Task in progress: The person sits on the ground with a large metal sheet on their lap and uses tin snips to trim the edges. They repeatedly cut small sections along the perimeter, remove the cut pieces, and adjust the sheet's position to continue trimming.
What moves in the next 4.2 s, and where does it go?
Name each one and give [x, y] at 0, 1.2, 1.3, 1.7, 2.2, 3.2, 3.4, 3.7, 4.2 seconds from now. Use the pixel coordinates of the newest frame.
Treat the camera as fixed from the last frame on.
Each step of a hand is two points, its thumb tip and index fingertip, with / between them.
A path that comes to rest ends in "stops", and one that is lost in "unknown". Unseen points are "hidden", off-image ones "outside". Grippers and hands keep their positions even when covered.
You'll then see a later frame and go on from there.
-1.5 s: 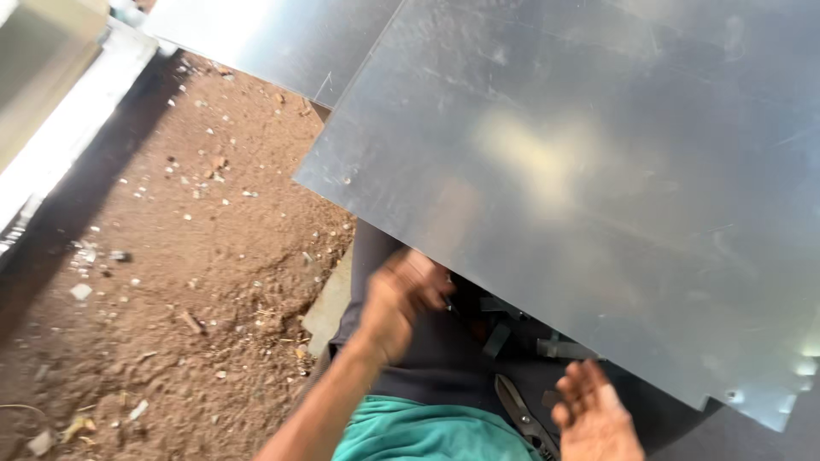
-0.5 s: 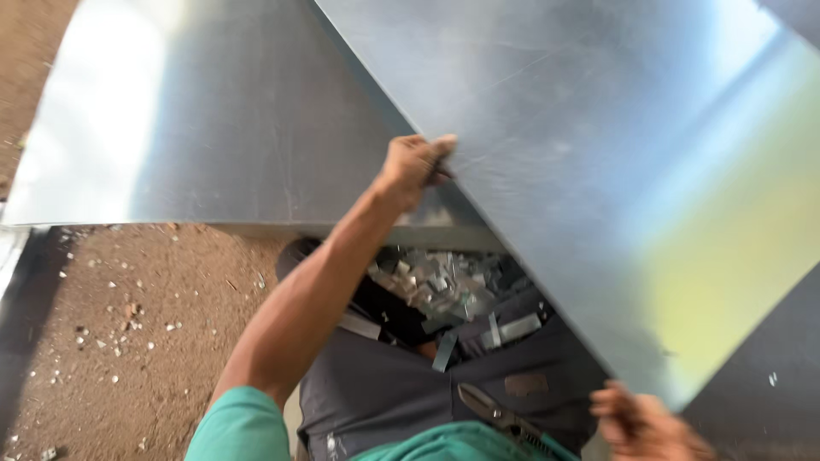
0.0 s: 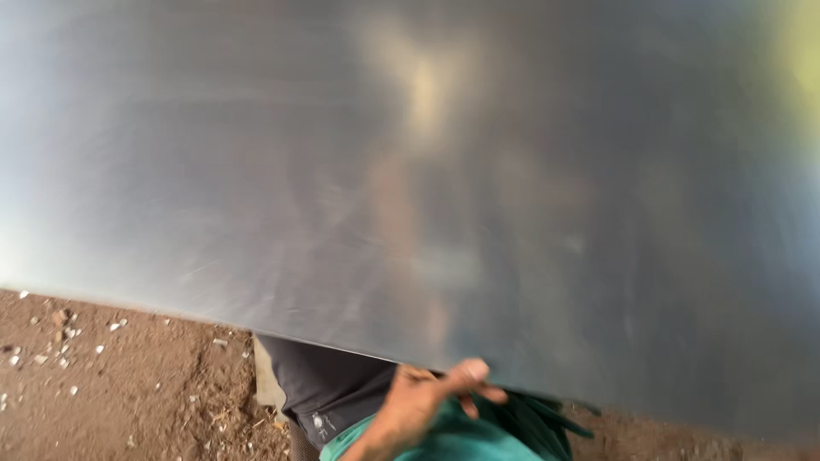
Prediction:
large metal sheet: [423, 173] [477, 179] [474, 182] [482, 189] [477, 196] [480, 211] [493, 205] [466, 201] [380, 256]
teal-handled tin snips: [499, 372] [499, 372] [499, 372] [499, 372] [499, 372] [499, 372] [499, 372] [563, 403] [595, 401]
small dark metal marking gauge: hidden [517, 350] [576, 349] [659, 290] [715, 326] [650, 322] [639, 306] [624, 282] [624, 282]
left hand: [478, 360]/[482, 357] [520, 240]/[600, 223] [521, 240]/[601, 227] [530, 245]/[603, 224] [531, 251]/[601, 226] [542, 267]/[617, 231] [531, 264]/[606, 241] [631, 362]/[620, 332] [372, 312]/[369, 305]
right hand: outside/[794, 294] [536, 353]/[541, 344] [560, 337]/[568, 324] [656, 296]/[668, 284] [725, 313]/[715, 300] [613, 273]/[619, 272] [648, 281]/[662, 277] [637, 350]/[647, 338] [591, 439]/[587, 431]

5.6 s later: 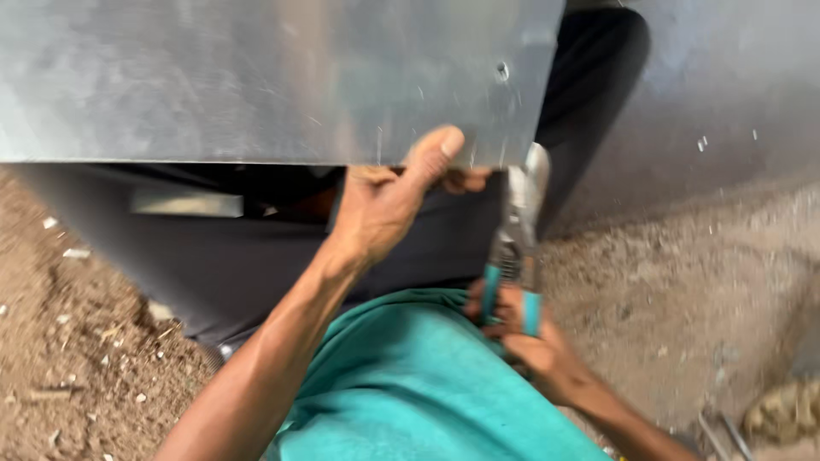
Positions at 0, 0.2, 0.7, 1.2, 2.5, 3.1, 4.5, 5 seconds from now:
large metal sheet: [282, 77] [360, 69] [361, 73] [326, 90] [251, 8] outside [208, 111] [195, 118]
teal-handled tin snips: [516, 241] [520, 223] [510, 213] [501, 204] [532, 228] [578, 193] [414, 229] [388, 222]
long narrow metal offcut: hidden hidden [555, 137] [545, 106] [440, 166] hidden [436, 137] [436, 137]
left hand: [450, 147]/[464, 144] [495, 135]/[508, 122] [489, 147]/[491, 130] [461, 170]/[469, 155] [490, 115]/[478, 73] [557, 110]/[555, 102] [278, 248]/[233, 180] [265, 244]/[237, 178]
right hand: [502, 339]/[471, 287] [493, 314]/[468, 274] [481, 287]/[469, 270] [463, 283]/[451, 261] [518, 291]/[516, 285] [540, 274]/[511, 229] [507, 282]/[449, 243] [468, 256]/[470, 251]

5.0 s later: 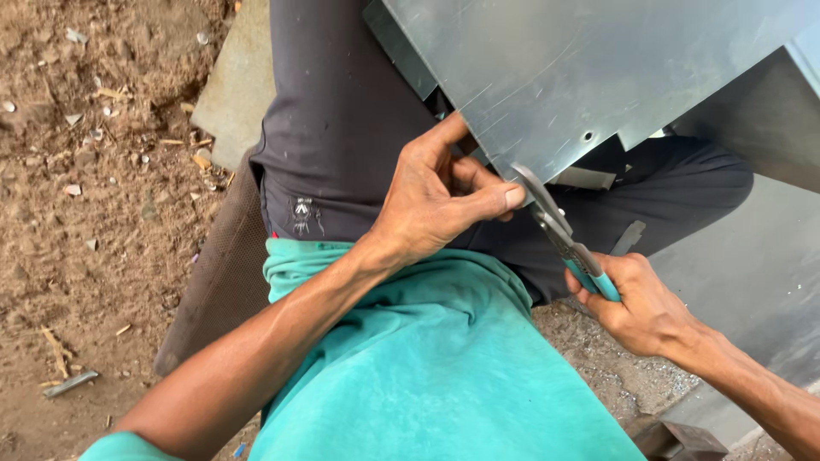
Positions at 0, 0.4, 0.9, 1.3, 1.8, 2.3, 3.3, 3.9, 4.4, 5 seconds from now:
large metal sheet: [583, 61] [599, 68] [606, 49] [671, 70] [663, 82] [635, 78] [644, 89] [628, 89] [624, 76] [600, 19]
teal-handled tin snips: [564, 236] [561, 238] [607, 290] [635, 274] [619, 271] [607, 279] [644, 275] [638, 282] [612, 256] [549, 282]
short thin metal offcut: [515, 192] [496, 195] hidden hidden hidden hidden hidden hidden hidden hidden
left hand: [512, 194]/[510, 119] [508, 212]/[523, 164] [610, 186]/[602, 177] [708, 217]/[692, 216] [711, 224]/[696, 219] [692, 207]/[664, 198] [690, 204]/[675, 198] [689, 208]/[670, 198] [707, 194]/[689, 180] [665, 198]/[669, 191]
right hand: [582, 298]/[580, 295] [590, 300]/[581, 287] [578, 360]/[565, 332] [584, 336]/[573, 311] [579, 326]/[568, 314] [590, 350]/[575, 334] [618, 334]/[607, 311] [594, 344]/[589, 306] [577, 309]/[584, 303] [523, 333]/[517, 326]

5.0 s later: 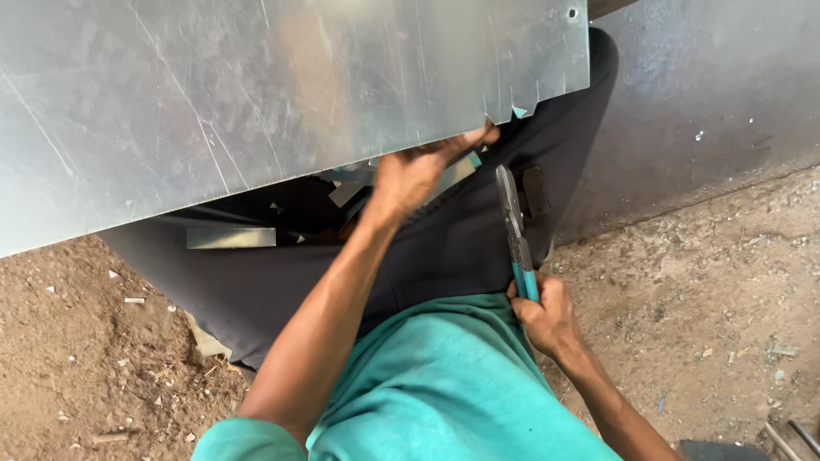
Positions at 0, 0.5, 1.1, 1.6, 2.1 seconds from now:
large metal sheet: [269, 87] [270, 80] [224, 64] [266, 95] [247, 104]
teal-handled tin snips: [516, 237] [517, 241] [554, 264] [473, 209] [492, 179]
left hand: [477, 129]/[480, 118] [520, 121]/[506, 116] [308, 138]/[310, 118] [317, 159]/[346, 149] [316, 149]/[336, 134]
right hand: [522, 301]/[517, 296] [519, 300]/[515, 292] [526, 308]/[520, 294] [512, 282]/[478, 262] [547, 231]/[548, 230]

